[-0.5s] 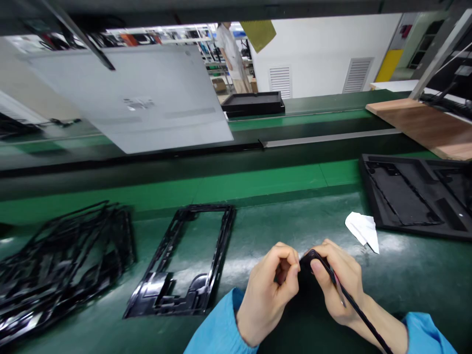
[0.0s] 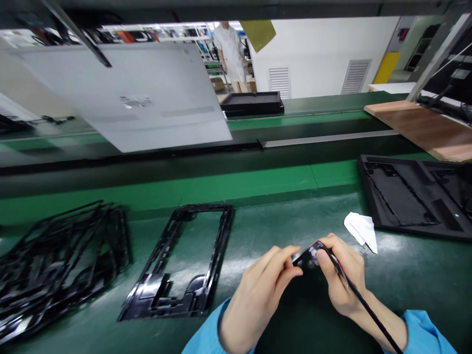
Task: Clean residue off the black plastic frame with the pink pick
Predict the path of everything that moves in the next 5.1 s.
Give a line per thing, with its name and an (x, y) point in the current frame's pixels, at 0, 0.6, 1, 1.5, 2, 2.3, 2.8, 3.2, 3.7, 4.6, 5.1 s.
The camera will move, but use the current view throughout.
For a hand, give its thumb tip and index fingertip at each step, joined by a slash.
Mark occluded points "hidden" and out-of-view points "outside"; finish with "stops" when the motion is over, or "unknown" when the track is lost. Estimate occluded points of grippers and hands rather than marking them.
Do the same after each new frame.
black plastic frame: (332, 258) (326, 263) (327, 264) (327, 266) (330, 271) (335, 267) (327, 265) (328, 263) (329, 265) (324, 262) (364, 247)
pink pick: (342, 273) (336, 284) (338, 284) (339, 285) (342, 296) (359, 298) (347, 288) (346, 286) (346, 285) (335, 276) (386, 295)
left hand: (297, 266)/(302, 253) (298, 265)/(303, 269) (295, 262)/(299, 272) (297, 267)/(305, 269) (299, 268)/(305, 276) (299, 273)/(306, 271) (301, 267)/(307, 275) (301, 270)/(308, 274) (301, 271)/(308, 272) (295, 263)/(301, 274) (310, 248)/(321, 258)
right hand: (320, 252)/(313, 257) (317, 264)/(309, 265) (317, 263)/(311, 265) (319, 266)/(311, 267) (321, 271)/(313, 276) (325, 267)/(318, 276) (316, 260)/(312, 273) (318, 260)/(314, 274) (318, 260)/(315, 274) (314, 258)/(313, 274) (346, 247)/(342, 274)

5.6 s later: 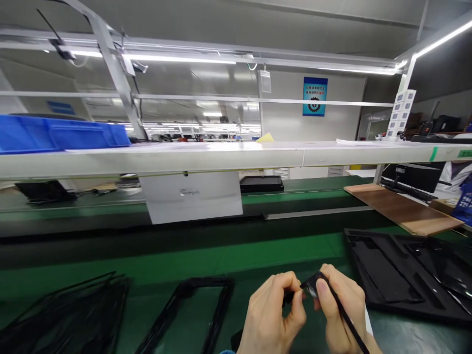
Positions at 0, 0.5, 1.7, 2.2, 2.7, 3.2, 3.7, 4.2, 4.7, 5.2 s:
black plastic frame: (329, 284) (332, 280) (332, 290) (331, 293) (337, 288) (331, 290) (339, 283) (332, 295) (338, 289) (332, 298)
pink pick: (344, 316) (353, 304) (351, 334) (349, 334) (362, 328) (355, 334) (363, 313) (347, 339) (360, 331) (347, 341)
left hand: (295, 287)/(299, 296) (292, 286)/(298, 293) (297, 293)/(305, 295) (300, 296)/(301, 303) (297, 293)/(304, 298) (298, 291)/(300, 302) (296, 290)/(299, 303) (297, 291)/(300, 304) (297, 290)/(303, 299) (294, 292)/(298, 307)
right hand: (321, 280)/(317, 305) (323, 275)/(320, 302) (323, 288)/(318, 306) (326, 290)/(318, 305) (330, 285)/(325, 310) (325, 288)/(318, 308) (331, 278)/(321, 302) (325, 292)/(320, 312) (329, 287)/(324, 307) (324, 295)/(320, 316)

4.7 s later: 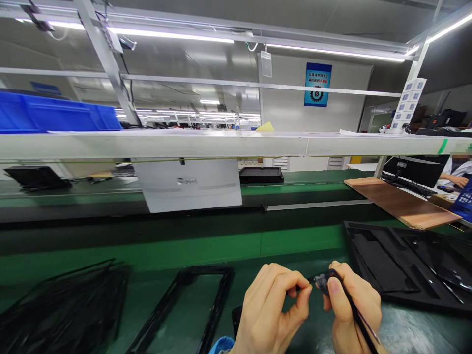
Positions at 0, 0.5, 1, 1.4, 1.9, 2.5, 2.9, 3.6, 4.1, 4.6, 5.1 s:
black plastic frame: (341, 281) (335, 290) (339, 285) (335, 289) (343, 279) (344, 279) (336, 286) (347, 273) (338, 284) (351, 271) (339, 283)
pink pick: (364, 323) (351, 332) (359, 332) (353, 331) (369, 320) (368, 317) (353, 332) (373, 305) (356, 328) (380, 303) (357, 328)
left hand: (300, 281)/(306, 290) (296, 283)/(300, 298) (299, 283)/(307, 292) (301, 286)/(303, 298) (294, 283)/(297, 297) (299, 284)/(309, 289) (297, 283)/(304, 292) (297, 282)/(303, 291) (297, 282)/(302, 293) (295, 283)/(298, 295) (297, 283)/(306, 290)
right hand: (333, 279)/(327, 298) (328, 286)/(324, 308) (332, 282)/(329, 303) (326, 286)/(324, 309) (334, 277)/(331, 300) (334, 276)/(331, 300) (328, 284)/(326, 305) (339, 269)/(335, 298) (330, 283)/(326, 302) (342, 269)/(338, 299) (331, 281)/(328, 306)

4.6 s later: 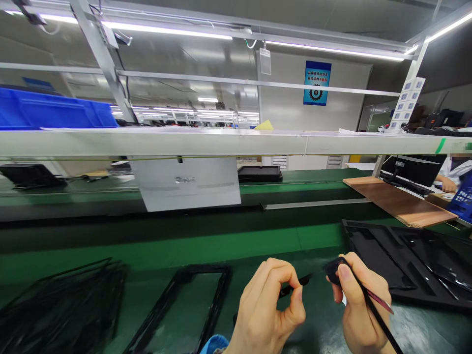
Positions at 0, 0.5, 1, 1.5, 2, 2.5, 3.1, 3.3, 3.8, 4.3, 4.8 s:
black plastic frame: (349, 268) (337, 281) (345, 270) (343, 275) (342, 273) (339, 259) (335, 282) (337, 285) (338, 287) (340, 289) (340, 292)
pink pick: (377, 299) (354, 324) (369, 302) (366, 312) (365, 306) (368, 274) (354, 325) (355, 330) (359, 330) (361, 324) (361, 330)
left hand: (294, 280)/(296, 292) (295, 281)/(305, 287) (292, 278)/(296, 288) (297, 280)/(307, 284) (293, 278)/(299, 291) (287, 269)/(286, 286) (301, 290)/(314, 287) (300, 294)/(315, 287) (302, 299)/(316, 290) (306, 298)/(313, 293) (305, 299)/(314, 294)
right hand: (340, 266)/(336, 296) (329, 279)/(326, 303) (336, 267)/(332, 294) (334, 273)/(329, 296) (333, 269)/(327, 294) (334, 255)/(335, 285) (326, 281)/(323, 300) (327, 284)/(324, 304) (329, 284)/(327, 306) (329, 286)/(326, 306) (331, 288)/(324, 310)

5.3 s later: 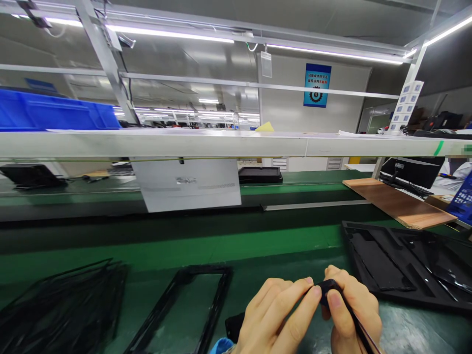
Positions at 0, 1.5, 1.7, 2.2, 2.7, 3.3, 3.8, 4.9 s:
black plastic frame: (341, 291) (340, 290) (339, 290) (341, 290) (327, 296) (322, 286) (329, 281) (320, 276)
pink pick: (362, 327) (363, 326) (361, 329) (364, 326) (342, 336) (336, 323) (351, 310) (334, 301)
left hand: (303, 303)/(316, 293) (302, 308)/(316, 294) (302, 304)/(314, 294) (307, 298)/(316, 295) (298, 291)/(308, 294) (293, 283)/(302, 295) (293, 281)/(302, 283) (291, 274)/(298, 286)
right hand: (330, 287)/(325, 307) (329, 288)/(325, 306) (328, 286)/(325, 306) (329, 287)/(325, 308) (322, 291)/(317, 311) (315, 286)/(313, 305) (320, 278)/(321, 307) (316, 276)/(317, 300)

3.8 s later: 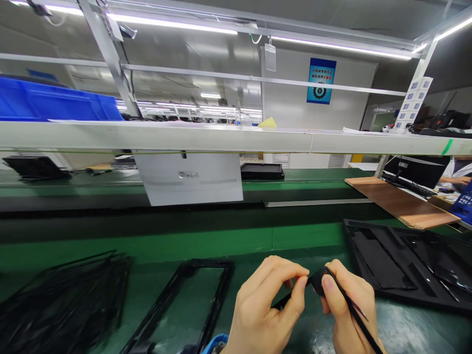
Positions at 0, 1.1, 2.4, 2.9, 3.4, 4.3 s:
black plastic frame: (334, 278) (325, 273) hidden hidden (327, 264) (327, 272)
pink pick: (356, 308) (339, 298) hidden hidden (347, 279) (342, 289)

